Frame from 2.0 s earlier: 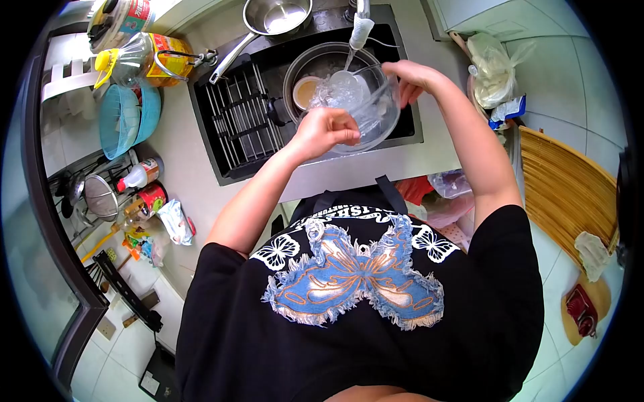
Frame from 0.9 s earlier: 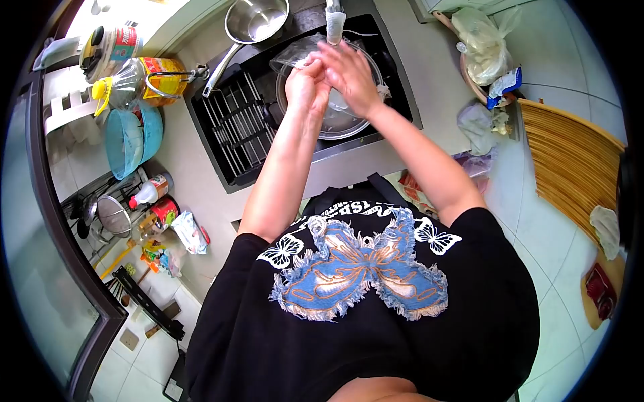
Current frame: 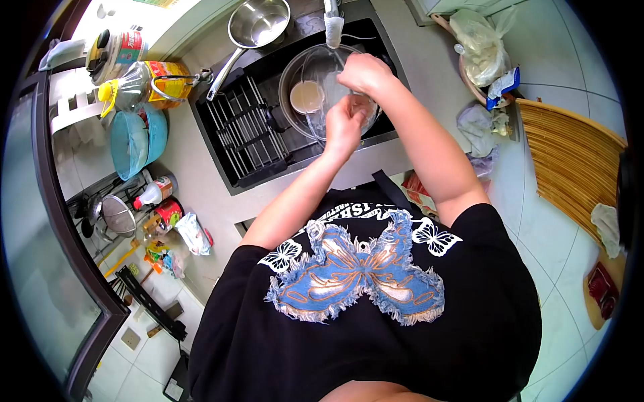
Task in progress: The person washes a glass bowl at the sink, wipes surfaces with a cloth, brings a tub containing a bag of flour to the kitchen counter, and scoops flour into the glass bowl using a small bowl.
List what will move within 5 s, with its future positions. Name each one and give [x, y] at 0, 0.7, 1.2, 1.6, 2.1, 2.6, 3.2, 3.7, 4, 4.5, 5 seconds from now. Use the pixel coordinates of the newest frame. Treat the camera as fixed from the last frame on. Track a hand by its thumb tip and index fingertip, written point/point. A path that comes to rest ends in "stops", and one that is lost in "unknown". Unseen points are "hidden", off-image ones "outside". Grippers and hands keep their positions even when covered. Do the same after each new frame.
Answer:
large clear glass bowl: [338, 95] [331, 97] [334, 90] [342, 89] [306, 98] [308, 91] [311, 87] [308, 110] [325, 97] [341, 86] [330, 94]
left hand: [363, 113]/[364, 103] [324, 55]/[338, 56] [350, 106]/[353, 75] [346, 141]/[359, 113] [310, 146]/[314, 113] [315, 108]/[309, 73] [319, 110]/[322, 77] [328, 136]/[340, 123] [335, 147]/[350, 133] [345, 51]/[351, 59] [365, 85]/[359, 74]
right hand: [341, 77]/[357, 70] [370, 104]/[360, 74] [365, 132]/[374, 95] [372, 88]/[372, 76] [354, 107]/[348, 83] [339, 86]/[331, 62] [330, 59]/[330, 46] [338, 74]/[336, 89] [365, 112]/[367, 98] [379, 113]/[384, 86] [376, 117]/[378, 84]

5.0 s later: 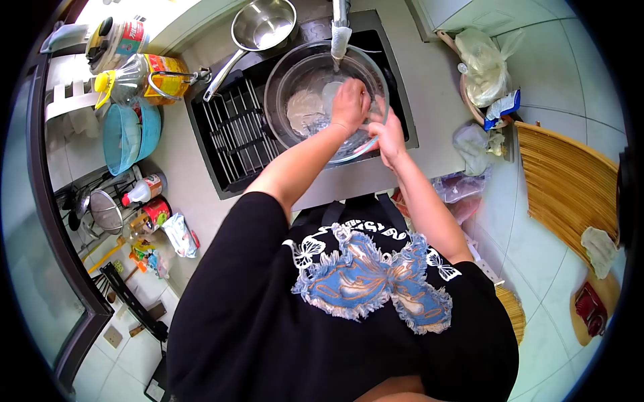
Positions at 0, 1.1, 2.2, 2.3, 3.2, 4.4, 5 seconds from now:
large clear glass bowl: [327, 102] [334, 82] [296, 134] [294, 138] [286, 144] [294, 89] [301, 85]
left hand: [363, 95]/[358, 83] [375, 116]/[380, 99] [281, 181]/[272, 168] [281, 185]/[272, 172] [262, 182]/[261, 162] [255, 112]/[249, 99] [277, 101]/[282, 96]
right hand: [372, 129]/[376, 95] [377, 114]/[382, 83] outside outside [330, 143]/[323, 117] [338, 101]/[333, 72] [351, 68]/[325, 40]

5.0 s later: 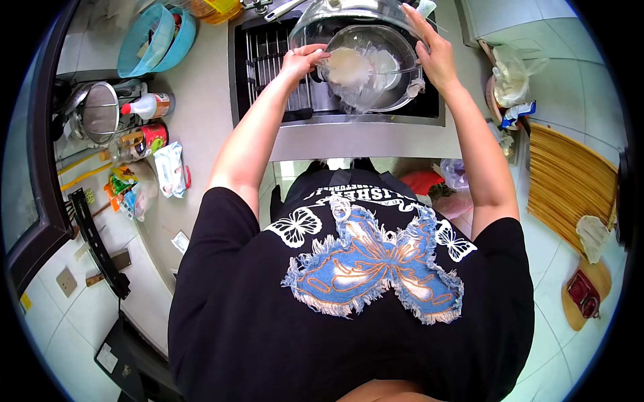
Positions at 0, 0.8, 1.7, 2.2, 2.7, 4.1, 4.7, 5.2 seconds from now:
large clear glass bowl: [357, 42] [364, 43] [395, 27] [320, 56] [227, 99] [255, 18] stops
gray cleaning cloth: [496, 136] hidden hidden hidden hidden [512, 132] [469, 100] [310, 61]
left hand: [322, 50]/[326, 48] [318, 25]/[321, 14] [332, 41]/[332, 29] [241, 105]/[248, 85] [208, 148]/[208, 138] [190, 129]/[192, 131] [233, 118]/[234, 111] [226, 137]/[229, 131]
right hand: [417, 44]/[406, 9] [425, 37]/[415, 24] [436, 44]/[427, 19] [347, 57]/[328, 29] [330, 79]/[322, 65] [499, 135]/[513, 126] [469, 105]/[478, 85] [285, 78]/[275, 54]

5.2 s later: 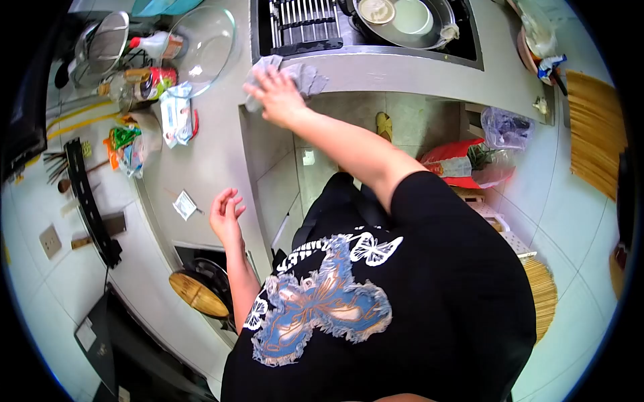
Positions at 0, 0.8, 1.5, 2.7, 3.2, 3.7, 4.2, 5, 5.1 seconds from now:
gray cleaning cloth: [287, 80] [484, 90] [464, 89] [445, 74] [381, 71] [482, 96] [440, 154] [430, 142] [430, 140]
left hand: [230, 199]/[229, 190] [336, 168]/[337, 161] [293, 150]/[293, 141] [313, 162]/[311, 146] [350, 161]/[348, 149] [288, 171]/[280, 158] [273, 141]/[254, 124] [261, 161]/[240, 145] [261, 162]/[239, 146]
right hand: [267, 110]/[247, 86] [480, 110]/[479, 81] [462, 103]/[461, 83] [430, 74]/[455, 61] [394, 91]/[376, 76] [481, 112]/[486, 93] [453, 151]/[453, 148] [443, 143]/[441, 134] [443, 141]/[440, 131]

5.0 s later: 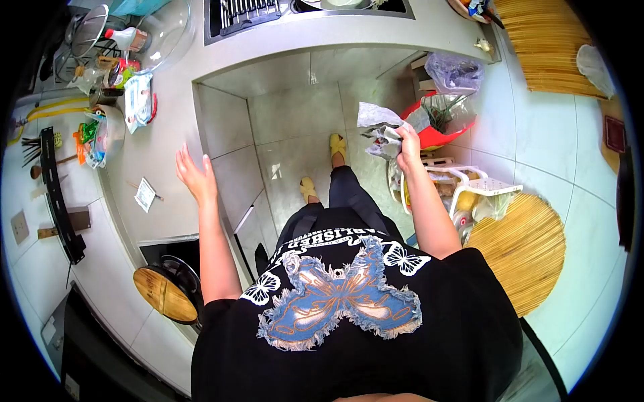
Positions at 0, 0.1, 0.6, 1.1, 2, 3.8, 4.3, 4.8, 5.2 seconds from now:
gray cleaning cloth: [382, 130] [383, 128] [383, 147] [369, 172] [318, 149] hidden hidden hidden [302, 137]
left hand: [205, 157]/[184, 144] [204, 158]/[184, 145] [200, 183]/[180, 173] [207, 180]/[187, 169] [202, 186]/[185, 176] unknown
right hand: [396, 130]/[395, 120] [397, 128]/[394, 118] [392, 139]/[388, 136] [378, 166]/[376, 163] [331, 148]/[326, 138] unknown

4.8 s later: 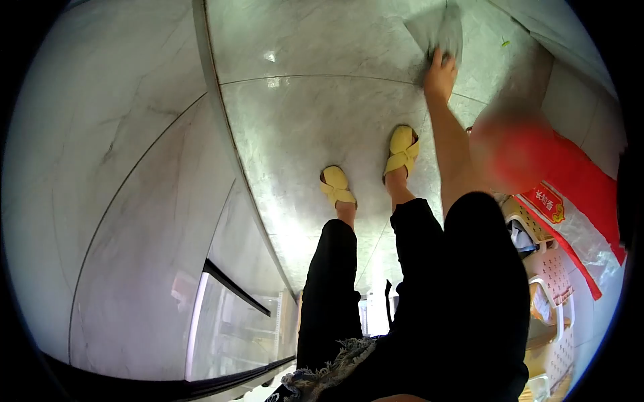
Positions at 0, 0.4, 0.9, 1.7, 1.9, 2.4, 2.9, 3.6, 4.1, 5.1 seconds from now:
gray cleaning cloth: hidden [345, 99] [380, 321] hidden hidden hidden hidden hidden hidden hidden

